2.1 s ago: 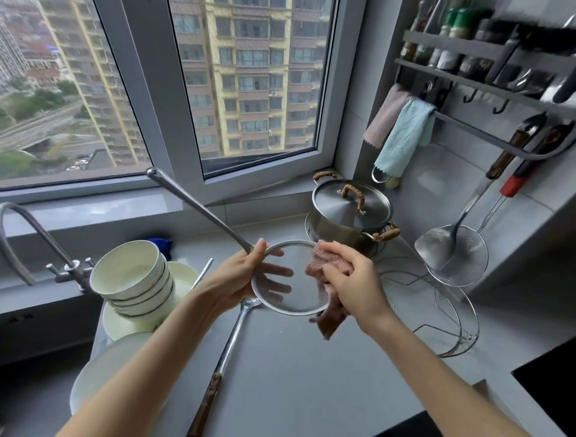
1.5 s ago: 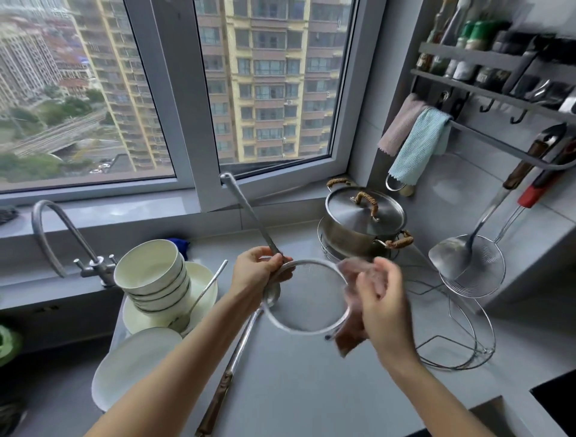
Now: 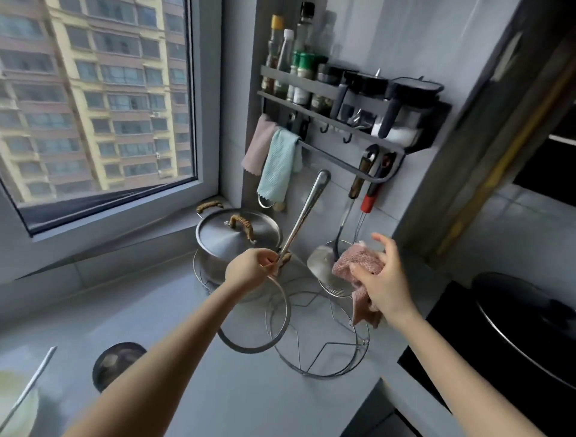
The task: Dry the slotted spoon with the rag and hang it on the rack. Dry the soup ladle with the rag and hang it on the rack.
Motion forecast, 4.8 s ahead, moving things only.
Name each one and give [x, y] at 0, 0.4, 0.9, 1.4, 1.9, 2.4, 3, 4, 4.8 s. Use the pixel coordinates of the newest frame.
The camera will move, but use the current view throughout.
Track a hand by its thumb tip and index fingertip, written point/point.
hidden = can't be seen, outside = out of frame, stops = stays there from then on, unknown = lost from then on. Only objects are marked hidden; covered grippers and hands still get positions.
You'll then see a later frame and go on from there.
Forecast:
round mesh skimmer (slotted spoon): [257, 308] [299, 263] [303, 230] [294, 229] [300, 229] [316, 229] [306, 222] hidden [296, 225]
dusty pink rag: [358, 275] [372, 241] [358, 226] [349, 227] [350, 227] [344, 231] [341, 233] [102, 372] [193, 417]
steel soup ladle with wooden handle: [117, 368] [117, 368] [117, 368] [117, 368] [117, 368] [117, 368] [117, 368] [117, 368] [129, 434]
left hand: [280, 262]/[282, 259] [315, 233]/[313, 233] [311, 202]/[313, 199] [309, 202]/[310, 200] [311, 204]/[314, 203] [324, 202]/[326, 202] [309, 200]/[306, 197] outside outside
right hand: [353, 265]/[368, 234] [365, 240]/[369, 210] [353, 226]/[355, 197] [345, 226]/[345, 198] [345, 226]/[347, 197] [340, 230]/[341, 201] [335, 234]/[336, 205] [77, 373]/[62, 347] [184, 386]/[189, 367]

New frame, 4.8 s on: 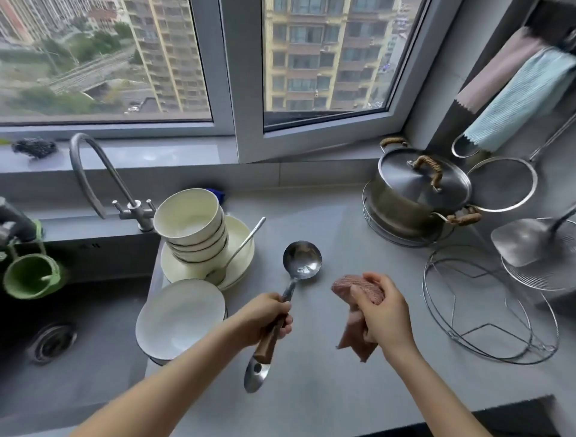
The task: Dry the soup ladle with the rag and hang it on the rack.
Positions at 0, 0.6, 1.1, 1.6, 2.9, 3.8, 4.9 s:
dusty pink rag: [356, 311] [305, 241] [331, 256] [328, 238] [356, 202] [363, 233] [504, 207]
steel soup ladle with wooden handle: [285, 299] [271, 284] [286, 261] [312, 264] [298, 263] [255, 265] [387, 208]
left hand: [288, 309]/[289, 308] [265, 291]/[277, 294] [280, 269]/[285, 275] [304, 277]/[304, 289] [296, 259]/[292, 273] [316, 238]/[305, 259] [300, 187]/[306, 219]
right hand: [354, 285]/[361, 273] [320, 243]/[311, 240] [346, 231]/[344, 229] [319, 233]/[323, 218] [357, 174]/[352, 183] [337, 181]/[335, 206] [512, 119]/[499, 156]

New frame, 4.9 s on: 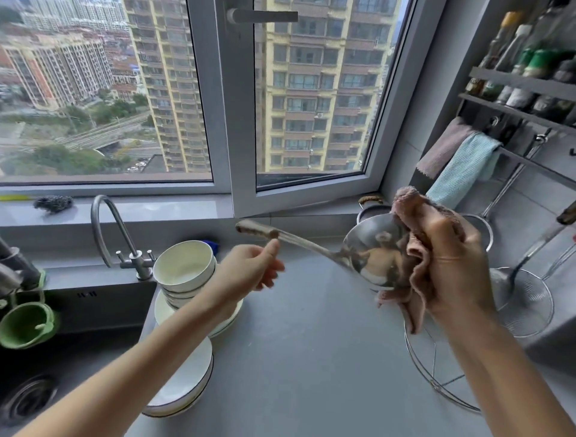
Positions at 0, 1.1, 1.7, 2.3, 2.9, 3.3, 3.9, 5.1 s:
dusty pink rag: [414, 257] [328, 245] [356, 297] [330, 270] [428, 347] [517, 355] outside [575, 279]
steel soup ladle with wooden handle: [337, 258] [308, 290] [308, 313] [330, 284] [312, 244] [363, 268] [476, 267] [502, 234]
left hand: [277, 240]/[283, 267] [314, 303]/[318, 305] [290, 212]/[290, 219] [298, 188]/[301, 196] [264, 163]/[264, 174] [377, 174]/[364, 178] [543, 206]/[528, 200] [558, 168]/[550, 169]
right hand: [410, 197]/[405, 222] [322, 233]/[325, 228] [343, 282]/[351, 263] [322, 262]/[324, 250] [424, 356]/[431, 342] [486, 340]/[528, 298] outside [551, 267]/outside

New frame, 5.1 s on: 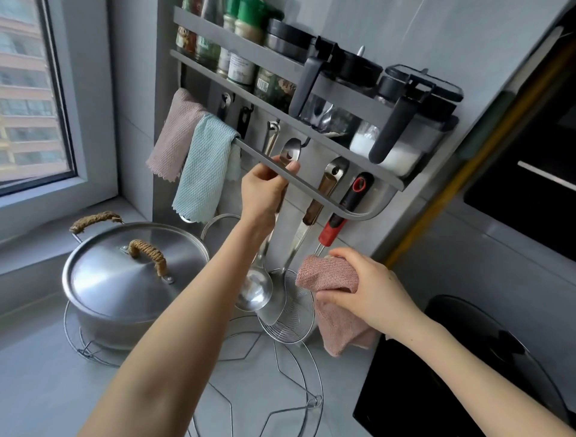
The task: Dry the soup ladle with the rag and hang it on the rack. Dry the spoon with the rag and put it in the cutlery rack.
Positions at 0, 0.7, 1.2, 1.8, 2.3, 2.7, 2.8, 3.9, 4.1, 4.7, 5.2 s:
dusty pink rag: [333, 297] [332, 298] [289, 330] outside outside outside outside outside outside outside hidden
steel soup ladle with wooden handle: [267, 236] [271, 235] [224, 313] stops
left hand: [296, 165]/[291, 165] [311, 157]/[305, 171] [207, 225]/[204, 223] unknown
right hand: [313, 292]/[325, 247] [312, 293]/[323, 252] [268, 324]/[270, 274] outside outside outside outside outside outside outside unknown

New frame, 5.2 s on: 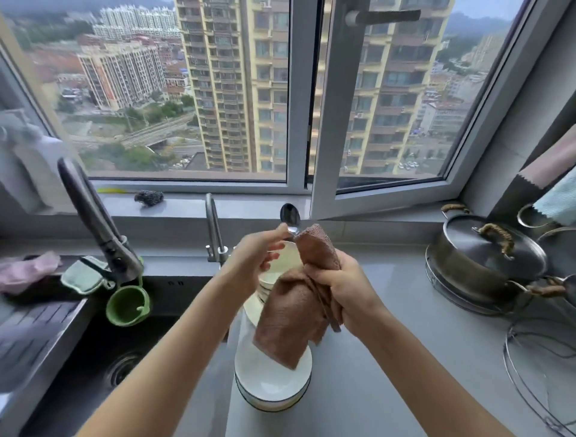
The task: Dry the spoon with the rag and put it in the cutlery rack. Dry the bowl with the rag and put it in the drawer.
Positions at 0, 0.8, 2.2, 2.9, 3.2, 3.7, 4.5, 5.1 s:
dusty pink rag: [295, 297] [233, 298] outside outside outside outside [320, 386] [324, 386]
small steel spoon: [293, 234] [191, 241] outside outside hidden hidden hidden hidden
left hand: [292, 229]/[296, 238] [122, 214]/[124, 218] outside outside outside outside [237, 363]/[236, 365] [237, 358]/[250, 354]
right hand: [301, 270]/[302, 259] [217, 284]/[211, 268] outside outside outside outside [312, 387]/[342, 330] [319, 387]/[338, 334]

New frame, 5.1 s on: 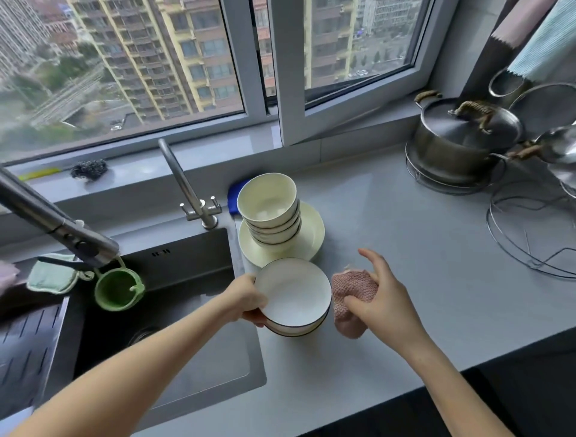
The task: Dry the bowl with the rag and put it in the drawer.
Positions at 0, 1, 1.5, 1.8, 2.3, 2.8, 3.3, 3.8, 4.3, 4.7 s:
dusty pink rag: [352, 297] [326, 298] [258, 323] [214, 304] [121, 330] [126, 340] [152, 311] [156, 354] [124, 335] [145, 343]
white bowl with dark rim: [292, 292] [286, 279] [223, 296] [151, 323] [133, 325] [118, 338] [130, 310] [145, 307] [140, 296] [142, 320]
left hand: [256, 301]/[268, 293] [250, 295]/[258, 294] [196, 314]/[220, 294] [152, 317]/[149, 291] [105, 294]/[138, 299] [94, 304]/[127, 308] [92, 280]/[137, 289] [113, 267]/[156, 278] [118, 266]/[139, 280] [121, 275]/[165, 280]
right hand: [347, 299]/[353, 248] [320, 310]/[305, 259] [249, 329]/[241, 292] [204, 312]/[208, 259] [129, 342]/[131, 326] [116, 368]/[104, 335] [92, 323]/[124, 288] [154, 366]/[138, 345] [81, 344]/[119, 303] [120, 349]/[132, 343]

